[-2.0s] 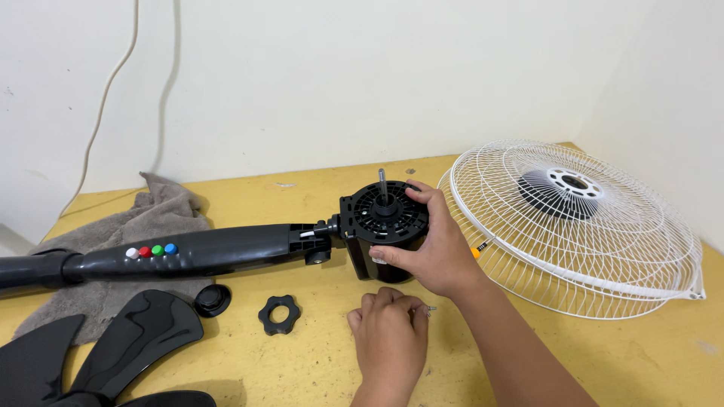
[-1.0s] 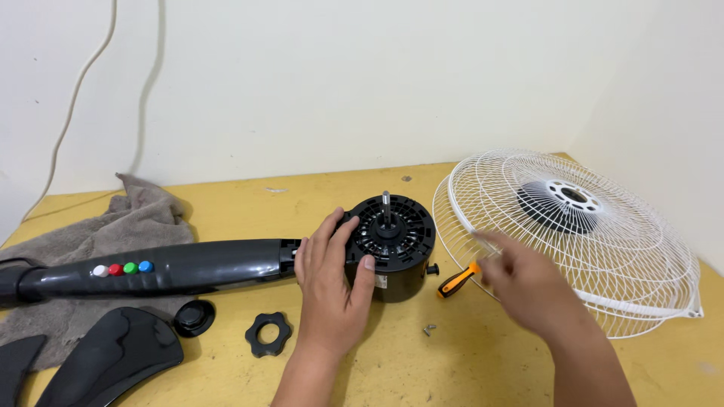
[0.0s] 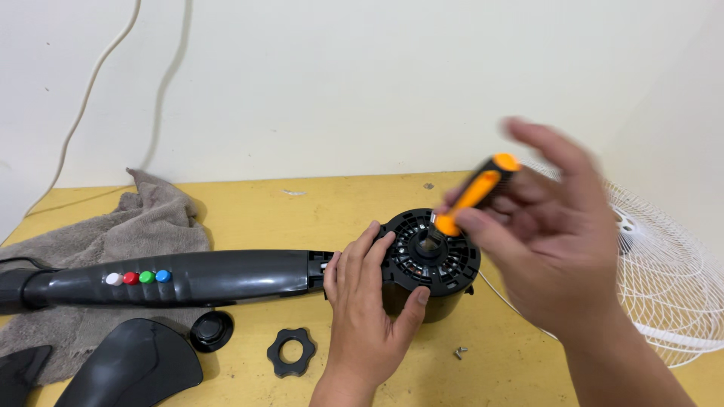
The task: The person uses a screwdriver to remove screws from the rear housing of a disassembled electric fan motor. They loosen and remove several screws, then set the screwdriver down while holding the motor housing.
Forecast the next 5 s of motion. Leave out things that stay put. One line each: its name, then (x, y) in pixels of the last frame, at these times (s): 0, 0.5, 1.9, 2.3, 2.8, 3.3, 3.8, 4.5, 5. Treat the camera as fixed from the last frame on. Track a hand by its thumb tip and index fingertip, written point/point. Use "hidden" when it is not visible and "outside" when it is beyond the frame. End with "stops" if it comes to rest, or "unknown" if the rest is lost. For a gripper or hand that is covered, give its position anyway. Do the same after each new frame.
black fan motor housing with stand column: (428, 260) (416, 268) (409, 267) (408, 265) (409, 263) (403, 265) (410, 282) (399, 258) (401, 271)
orange and black screwdriver: (466, 203) (409, 206) (399, 209) (402, 210) (398, 204) (396, 208) (401, 216) (393, 189) (407, 217)
left hand: (425, 288)/(387, 234) (422, 288)/(384, 235) (419, 284)/(384, 235) (418, 282)/(382, 233) (418, 283)/(379, 231) (418, 282)/(377, 228) (389, 237)/(360, 190) (376, 218)/(367, 240) (367, 212)/(376, 236)
right hand: (478, 222)/(507, 153) (407, 217)/(405, 164) (403, 205)/(404, 169) (400, 198)/(409, 173) (401, 189)/(402, 157) (397, 202)/(397, 164) (408, 214)/(406, 175) (391, 202)/(392, 150) (405, 232)/(411, 181)

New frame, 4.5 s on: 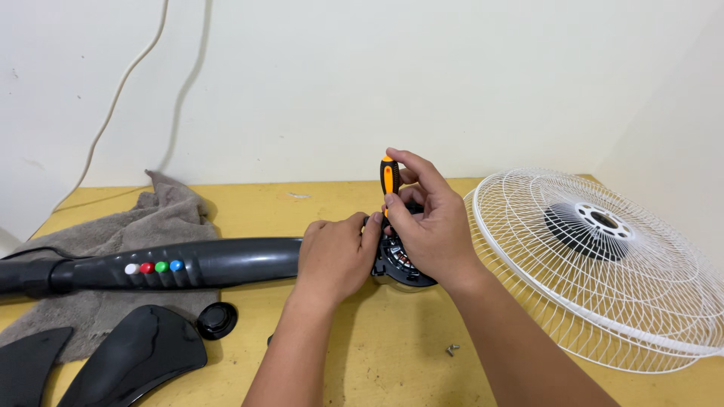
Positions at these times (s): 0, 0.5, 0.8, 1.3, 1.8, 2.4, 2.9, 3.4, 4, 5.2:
black fan motor housing with stand column: (398, 254) (399, 266) (395, 284) (412, 251) stops
orange and black screwdriver: (389, 187) (403, 211) (410, 242) (402, 305) (415, 319) (402, 325) (401, 331) (401, 327) (402, 326) (394, 328)
left hand: (377, 216)/(369, 238) (367, 210)/(377, 234) (380, 238)/(384, 242) (395, 271)/(388, 247) (398, 271)/(388, 244) (393, 271)/(386, 244) (392, 272)/(387, 243) (392, 273)/(386, 244) (389, 272)/(385, 243) (413, 357)/(387, 352)
right hand: (389, 201)/(390, 153) (402, 228)/(407, 181) (410, 256)/(422, 212) (401, 320)/(402, 307) (406, 343)/(429, 330) (410, 332)/(399, 316) (407, 325)/(387, 324) (409, 310)/(391, 315) (406, 315)/(382, 300) (402, 318)/(378, 312)

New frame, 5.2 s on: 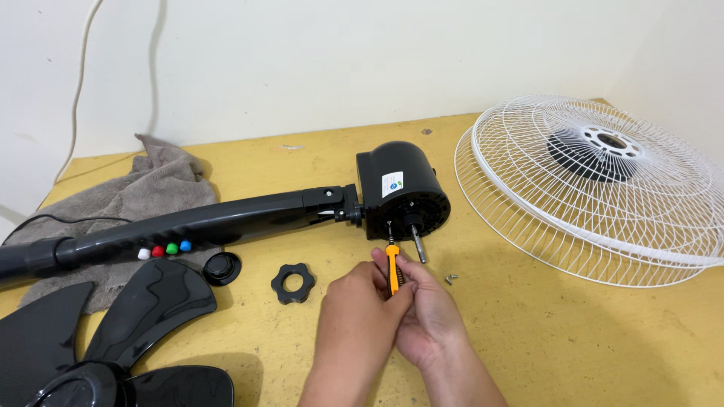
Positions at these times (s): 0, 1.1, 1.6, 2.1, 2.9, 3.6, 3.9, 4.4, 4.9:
orange and black screwdriver: (393, 266) (396, 258) (395, 250) (389, 258) (393, 251) (392, 251) (404, 272) (393, 253) (392, 253)
left hand: (411, 288)/(387, 287) (411, 257)/(402, 275) (399, 256)/(409, 275) (399, 258)/(393, 280) (404, 249)/(398, 273) (403, 248)/(397, 259) (394, 246)/(404, 260) stops
right hand: (400, 257)/(377, 255) (428, 247)/(400, 254) (428, 246)/(405, 257) (430, 248)/(417, 267) (429, 250)/(418, 269) (428, 248)/(412, 265) (431, 258)/(414, 271) (429, 250)/(409, 267) (428, 247)/(413, 268)

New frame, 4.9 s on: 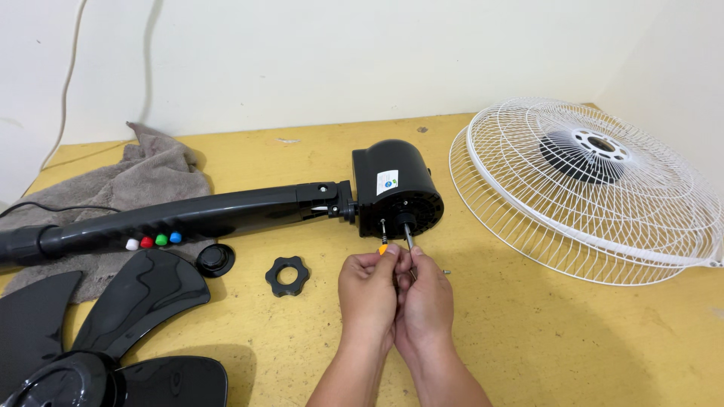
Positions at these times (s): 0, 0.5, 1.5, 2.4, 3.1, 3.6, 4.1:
orange and black screwdriver: (384, 250) (382, 250) (387, 260) (387, 261) (385, 257) (384, 234) (380, 247)
left hand: (390, 244)/(394, 259) (397, 244)/(385, 253) (380, 241)/(391, 258) (375, 243)/(395, 260) (379, 248)/(392, 259) (382, 241)/(387, 256) (389, 244)/(383, 250)
right hand: (419, 245)/(404, 265) (419, 247)/(404, 266) (420, 248)/(406, 266) (422, 249)/(405, 267) (421, 247)/(402, 255) (421, 247)/(414, 244) (417, 248)/(425, 234)

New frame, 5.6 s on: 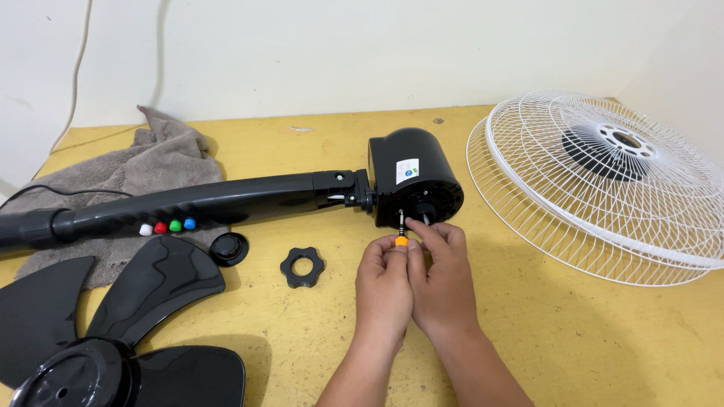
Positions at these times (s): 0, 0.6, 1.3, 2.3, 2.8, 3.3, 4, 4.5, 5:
orange and black screwdriver: (400, 242) (403, 243) (391, 243) (393, 222) (394, 212) (386, 215) (385, 227) (410, 255) (408, 251)
left hand: (400, 245)/(406, 242) (399, 245)/(409, 242) (396, 236)/(389, 228) (387, 232)/(378, 230) (370, 231)/(376, 219) (387, 229)/(380, 215) (391, 230)/(380, 226) (410, 245)/(408, 239) (410, 242)/(409, 235)
right hand: (411, 246)/(408, 224) (416, 245)/(406, 223) (404, 248)/(405, 216) (416, 258)/(406, 216) (417, 258)/(408, 217) (417, 260)/(407, 217) (412, 259)/(405, 216) (424, 237)/(416, 223) (422, 237)/(414, 224)

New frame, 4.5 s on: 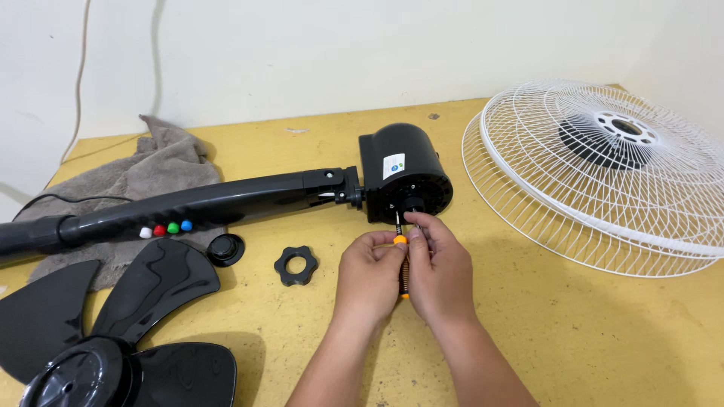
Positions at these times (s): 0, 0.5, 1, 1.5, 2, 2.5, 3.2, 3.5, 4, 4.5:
orange and black screwdriver: (402, 251) (400, 247) (400, 247) (367, 242) (393, 248) (396, 249) (390, 249) (397, 241) (427, 247) (430, 236)
small silver screw: (391, 207) (391, 207) (391, 207) hidden hidden hidden (441, 250) (445, 251) hidden hidden
left hand: (402, 242)/(401, 235) (400, 238)/(401, 232) (400, 239)/(401, 233) (379, 239)/(377, 231) (391, 249)/(398, 240) (397, 256)/(398, 254) (404, 256)/(399, 253) (399, 246)/(410, 244) (412, 234)/(417, 228) (394, 143)/(383, 120)
right hand: (414, 233)/(407, 220) (412, 233)/(405, 221) (412, 232)/(403, 219) (403, 240)/(397, 214) (482, 227)/(474, 213) (410, 243)/(412, 244) (444, 253)/(445, 248) (446, 235)/(447, 230) (425, 265)/(423, 247) (430, 235)/(427, 238)

